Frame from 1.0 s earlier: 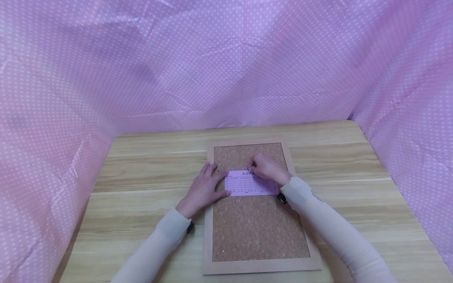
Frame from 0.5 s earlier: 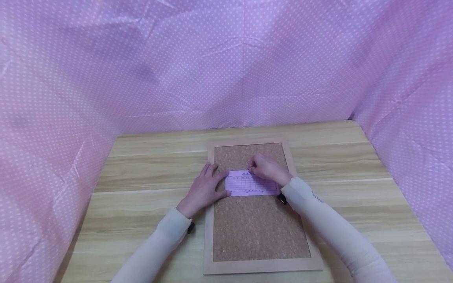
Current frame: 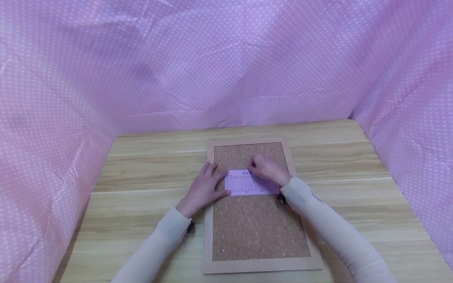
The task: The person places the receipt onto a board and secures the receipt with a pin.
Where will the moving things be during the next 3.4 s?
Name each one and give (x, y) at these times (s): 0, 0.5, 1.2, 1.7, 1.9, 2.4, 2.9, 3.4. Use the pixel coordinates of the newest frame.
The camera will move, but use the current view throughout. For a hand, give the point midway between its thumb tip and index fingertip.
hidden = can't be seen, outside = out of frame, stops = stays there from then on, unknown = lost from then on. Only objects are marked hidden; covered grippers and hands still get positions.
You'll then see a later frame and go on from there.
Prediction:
right hand: (248, 171) (250, 171) (249, 172) (249, 172) (249, 172) (254, 174) (263, 178) (271, 181)

